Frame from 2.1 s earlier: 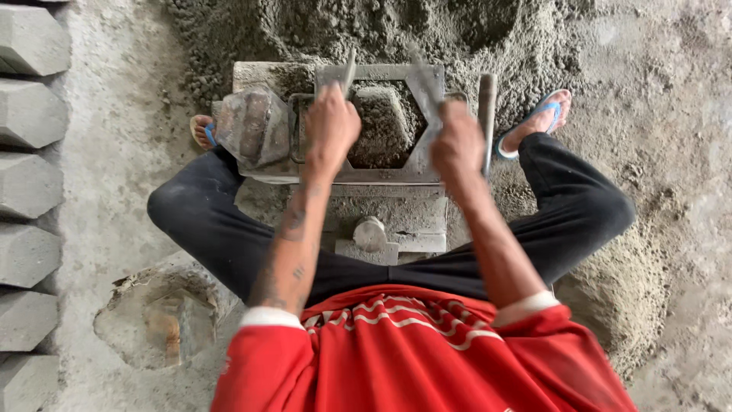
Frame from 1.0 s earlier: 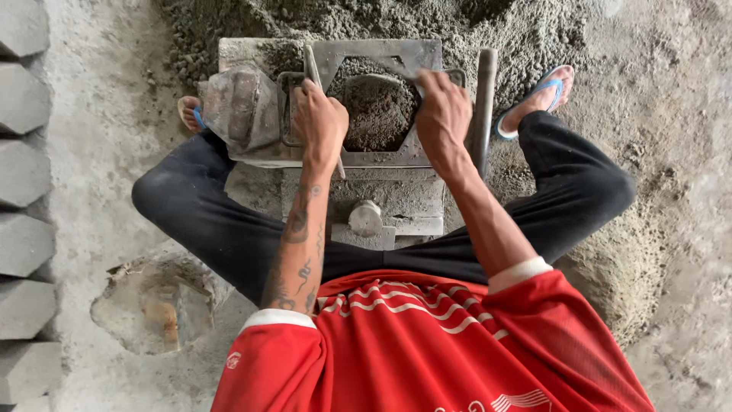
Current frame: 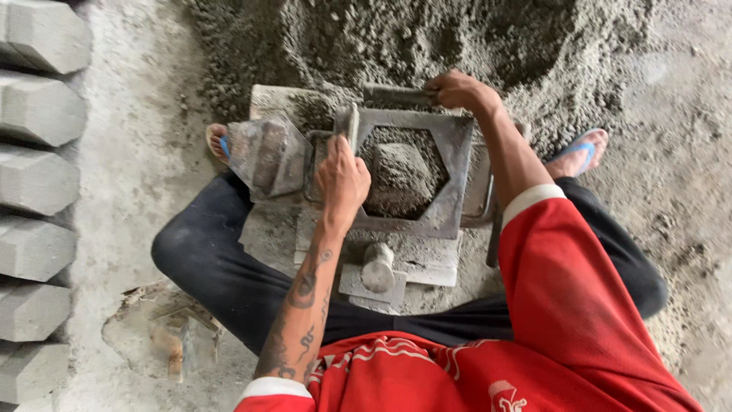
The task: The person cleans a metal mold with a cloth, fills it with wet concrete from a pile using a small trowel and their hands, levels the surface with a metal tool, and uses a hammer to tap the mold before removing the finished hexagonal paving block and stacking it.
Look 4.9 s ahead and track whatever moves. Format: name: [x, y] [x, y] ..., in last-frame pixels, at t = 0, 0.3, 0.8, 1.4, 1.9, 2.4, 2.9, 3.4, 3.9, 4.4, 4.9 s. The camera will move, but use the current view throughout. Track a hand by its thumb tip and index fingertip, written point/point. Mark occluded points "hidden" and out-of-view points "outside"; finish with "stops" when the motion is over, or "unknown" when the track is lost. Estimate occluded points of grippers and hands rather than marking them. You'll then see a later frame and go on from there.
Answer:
light grey flat scraper board: [347, 135] [344, 134] [394, 143] [352, 153] [373, 134] [341, 177] [345, 126] [361, 73] [363, 66] [353, 101] [353, 101]
dark metal scraper blade: [406, 95] [404, 85] [435, 145] [436, 166] [424, 245] [406, 145] [416, 92] [441, 70] [441, 69] [457, 101] [457, 101]
hexagonal press plate with rusty orange handle: [174, 347] [174, 347] [174, 347] [174, 347] [174, 347] [174, 347] [174, 347] [174, 347] [174, 347] [174, 347] [235, 219]
left hand: [355, 162]/[341, 140] [349, 164]/[343, 151] [383, 178]/[390, 161] [369, 180]/[358, 171] [373, 161]/[380, 148] [342, 193]/[334, 175] [340, 155]/[337, 133] [370, 72]/[375, 69] [374, 65]/[376, 51] [219, 252]/[219, 239] [207, 279]/[182, 274]
right hand: [437, 103]/[427, 105] [439, 95]/[433, 105] [451, 192]/[443, 180] [439, 213]/[448, 187] [452, 236]/[455, 237] [446, 152]/[444, 167] [462, 100]/[456, 116] [462, 65]/[471, 73] [463, 77]/[461, 56] [258, 215]/[241, 200] [212, 270]/[195, 263]

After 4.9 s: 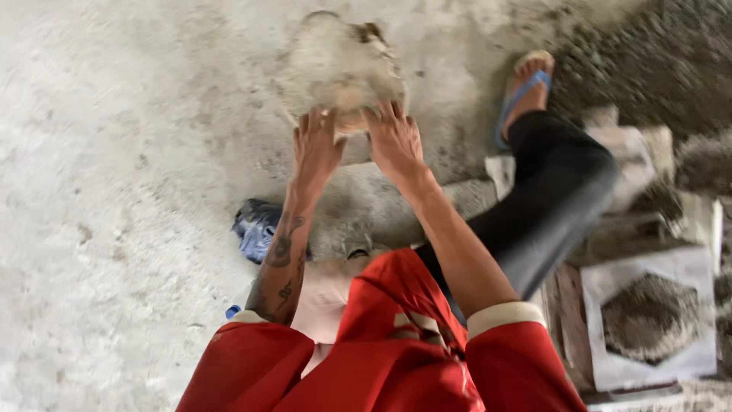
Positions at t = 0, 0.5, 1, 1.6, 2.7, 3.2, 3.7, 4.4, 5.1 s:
hexagonal press plate with rusty orange handle: [351, 117] [309, 133] [439, 133] [525, 191] [530, 191] [540, 184] [525, 179] stops
thick metal rod: [604, 261] [604, 261] [604, 261] [604, 261] [610, 276] [618, 245] [606, 198] [593, 213] [585, 214]
left hand: [349, 141]/[332, 119] [289, 161]/[283, 142] [481, 148]/[460, 122] [571, 193]/[600, 179] [568, 224]/[585, 193] [569, 227]/[588, 184] [520, 196]/[571, 144] [531, 205]/[577, 155] [527, 211]/[570, 159]
right hand: [368, 136]/[364, 117] [322, 143]/[311, 130] [493, 154]/[508, 119] [630, 185]/[617, 205] [592, 300]/[587, 300] [603, 287]/[587, 303] [638, 222]/[591, 233] [610, 238]/[572, 253] [615, 235]/[573, 250]

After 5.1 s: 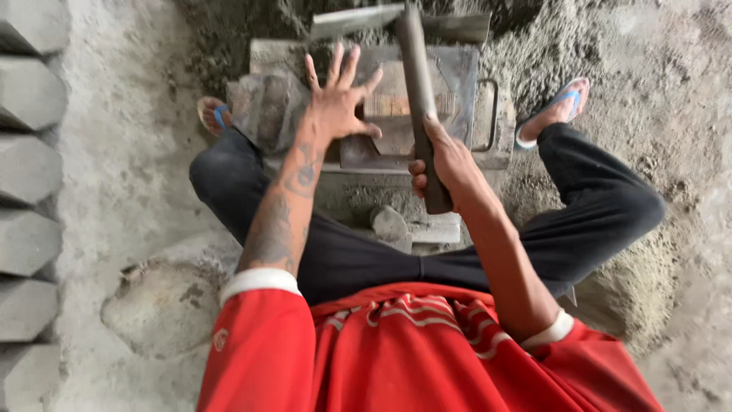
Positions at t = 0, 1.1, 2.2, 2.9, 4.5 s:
hexagonal press plate with rusty orange handle: [395, 106] [406, 104] [413, 98] [424, 96] [233, 162]
thick metal rod: [422, 109] [445, 107] [419, 121] [481, 121] [489, 116]
left hand: [386, 141]/[384, 72] [392, 134]/[387, 61] [393, 136]/[391, 62] [431, 124]/[421, 68] [253, 145]/[206, 123]
right hand: [429, 120]/[416, 156] [449, 129]/[435, 165] [429, 142]/[418, 174] [487, 138]/[470, 163] [269, 144]/[259, 118]

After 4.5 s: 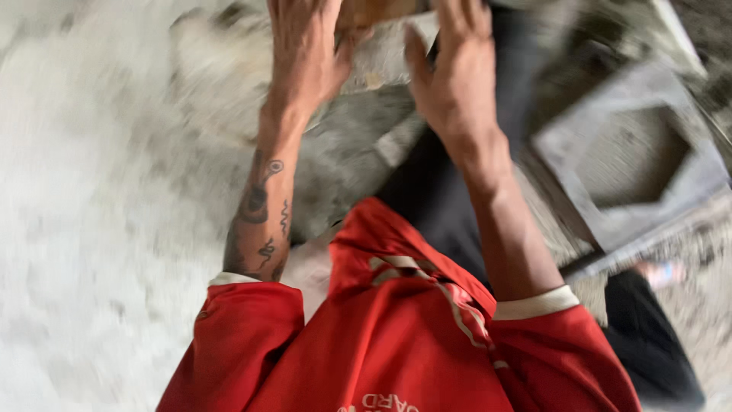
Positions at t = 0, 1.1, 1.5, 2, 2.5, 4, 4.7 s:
hexagonal press plate with rusty orange handle: [375, 16] [145, 175] stops
rectangular shiny metal plate: [532, 353] [532, 353] [532, 353] [540, 352] [480, 345] [548, 360] [679, 219]
left hand: [370, 31]/outside [509, 141]/[519, 132] outside [545, 315]/[553, 322] [548, 318]/[541, 317] [632, 340]/[618, 330] [598, 63]/[616, 54]
right hand: [410, 29]/outside [557, 152]/[547, 133] [710, 312]/[686, 288] [549, 354]/[535, 349] [475, 345]/[471, 347] [533, 353]/[532, 360] [641, 225]/[647, 239]

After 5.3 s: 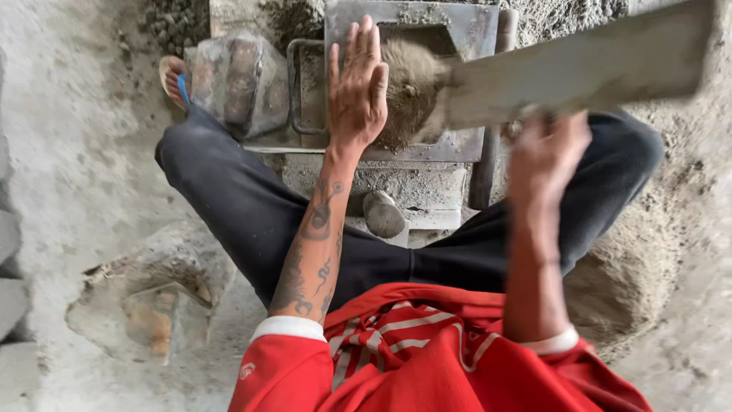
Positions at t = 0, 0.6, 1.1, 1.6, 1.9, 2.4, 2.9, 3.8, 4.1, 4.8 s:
rectangular shiny metal plate: [578, 66] [417, 41] [362, 116] [444, 96] [481, 99] [472, 76] [496, 94] [509, 90] stops
left hand: [384, 76]/[373, 30] [308, 82]/[331, 21] [276, 69]/[302, 9] [327, 76]/[338, 31] [365, 67]/[370, 32] [348, 49]/[342, 16] [437, 79]/[429, 56] [432, 25]/[438, 21] [433, 47]/[435, 48] [425, 69]/[431, 69]
right hand: [538, 111]/[532, 112] [455, 75]/[444, 54] [384, 127]/[377, 134] [438, 96]/[467, 126] [486, 100]/[486, 125] [479, 63]/[483, 89] [494, 104]/[508, 136] [496, 107]/[518, 140] stops

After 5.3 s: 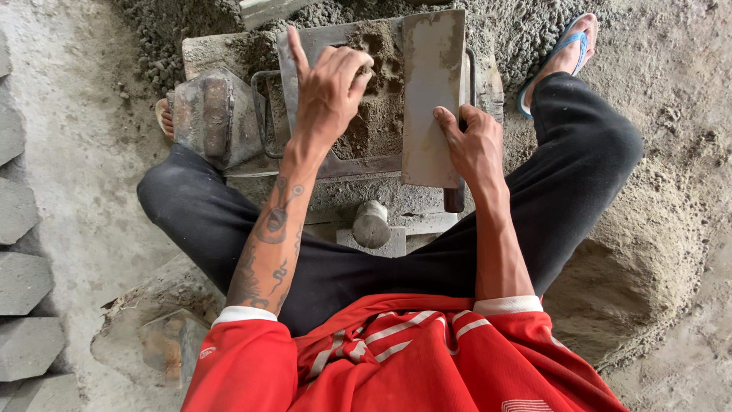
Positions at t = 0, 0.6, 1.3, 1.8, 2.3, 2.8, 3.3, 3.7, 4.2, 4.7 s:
rectangular shiny metal plate: [433, 98] [438, 97] [406, 25] [310, 120] [420, 103] [427, 99] [415, 97] [356, 115] [606, 261] [590, 264]
left hand: [365, 75]/[370, 64] [351, 68]/[358, 63] [268, 56]/[277, 57] [209, 45]/[228, 69] [314, 78]/[305, 37] [300, 89]/[296, 50] [328, 80]/[304, 41] [339, 71]/[328, 33] outside [593, 239]/[564, 246]
right hand: [440, 113]/[469, 139] [446, 112]/[473, 140] [414, 29]/[413, 52] [332, 137]/[324, 131] [435, 107]/[434, 124] [443, 110]/[459, 145] [429, 112]/[438, 142] [373, 131]/[357, 131] [661, 245]/[645, 261] [599, 268]/[589, 275]

